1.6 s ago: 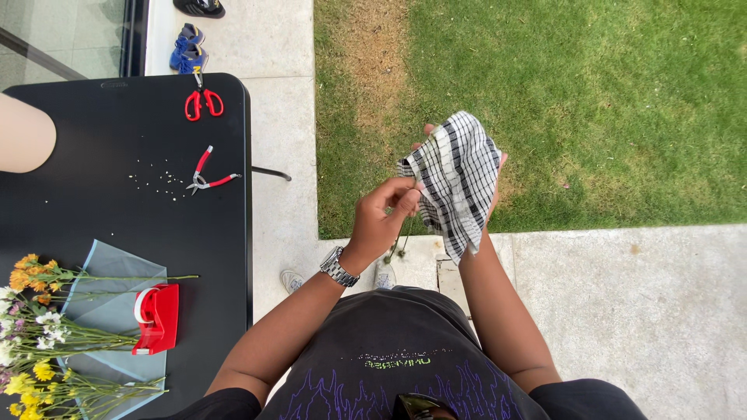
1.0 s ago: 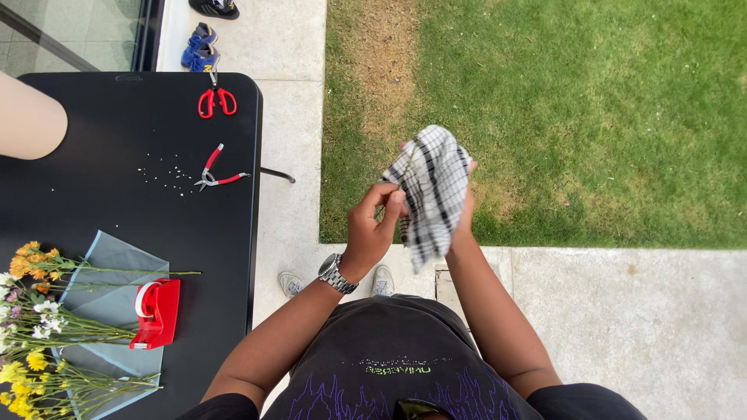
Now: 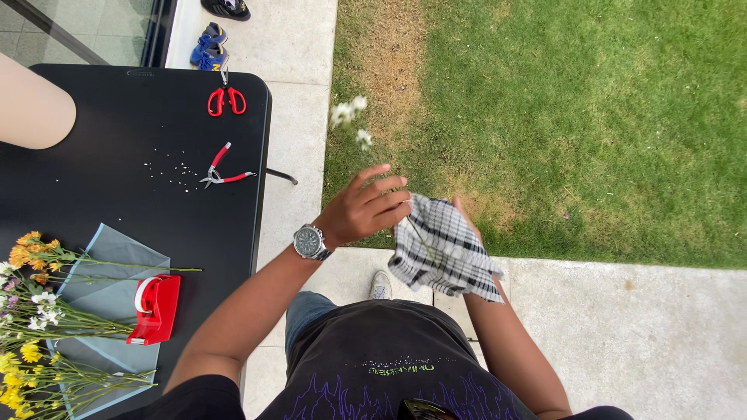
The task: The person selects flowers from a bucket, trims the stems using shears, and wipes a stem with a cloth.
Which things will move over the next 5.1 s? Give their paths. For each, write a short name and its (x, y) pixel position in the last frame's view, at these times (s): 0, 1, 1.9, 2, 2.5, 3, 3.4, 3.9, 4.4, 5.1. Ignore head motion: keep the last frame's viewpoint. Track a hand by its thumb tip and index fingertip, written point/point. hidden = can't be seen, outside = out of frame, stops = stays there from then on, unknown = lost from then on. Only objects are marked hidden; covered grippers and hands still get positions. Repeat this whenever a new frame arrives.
black and white checked cloth: (444, 247) (424, 261) (417, 228) (417, 225) (418, 239) (427, 241) (424, 234) (417, 227) (377, 220) (288, 190)
white flower stem: (383, 177) (389, 160) (391, 145) (390, 145) (403, 145) (406, 142) (402, 139) (392, 140) (318, 131) (148, 136)
left hand: (408, 207)/(411, 207) (405, 193)/(412, 205) (408, 189)/(407, 180) (409, 190)/(409, 181) (418, 195)/(417, 182) (418, 193)/(417, 184) (418, 195)/(413, 182) (415, 191)/(409, 177) (348, 170)/(347, 152) (194, 155)/(187, 153)
right hand: (440, 205)/(424, 196) (403, 239)/(408, 237) (399, 223)/(413, 201) (399, 222)/(415, 200) (425, 202)/(411, 212) (440, 203)/(420, 198) (455, 189)/(420, 195) (420, 199)/(407, 197) (362, 193)/(356, 193) (270, 162)/(266, 162)

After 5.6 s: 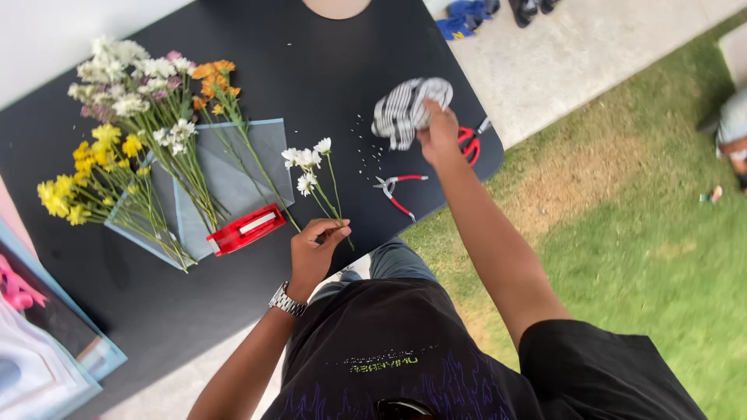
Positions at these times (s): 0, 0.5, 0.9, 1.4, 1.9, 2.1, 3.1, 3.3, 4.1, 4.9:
black and white checked cloth: (409, 110) (360, 73) (360, 73) (360, 73) (360, 73) (360, 73) hidden hidden hidden hidden
white flower stem: (326, 198) (323, 168) (304, 165) (297, 172) (298, 173) (297, 174) (299, 172) (298, 174) (299, 175) (302, 179)
red-handled pruning shears: (397, 191) (397, 188) (392, 190) (379, 196) (375, 195) (376, 194) (375, 195) (375, 194) (380, 195) (382, 195)
left hand: (347, 226)/(345, 223) (351, 179)/(350, 182) (330, 164)/(330, 165) (324, 172)/(323, 169) (325, 172)/(324, 169) (325, 174)/(324, 170) (326, 172)/(326, 168) (327, 173)/(326, 169) (327, 174)/(326, 171) (332, 177)/(331, 173)
right hand: (425, 101)/(427, 102) (388, 210)/(407, 172) (391, 214)/(408, 188) (375, 219)/(368, 203) (371, 216)/(365, 207) (371, 216)/(365, 208) (370, 215)/(366, 206) (370, 214)/(366, 206) (372, 213)/(377, 195) (376, 206)/(383, 196)

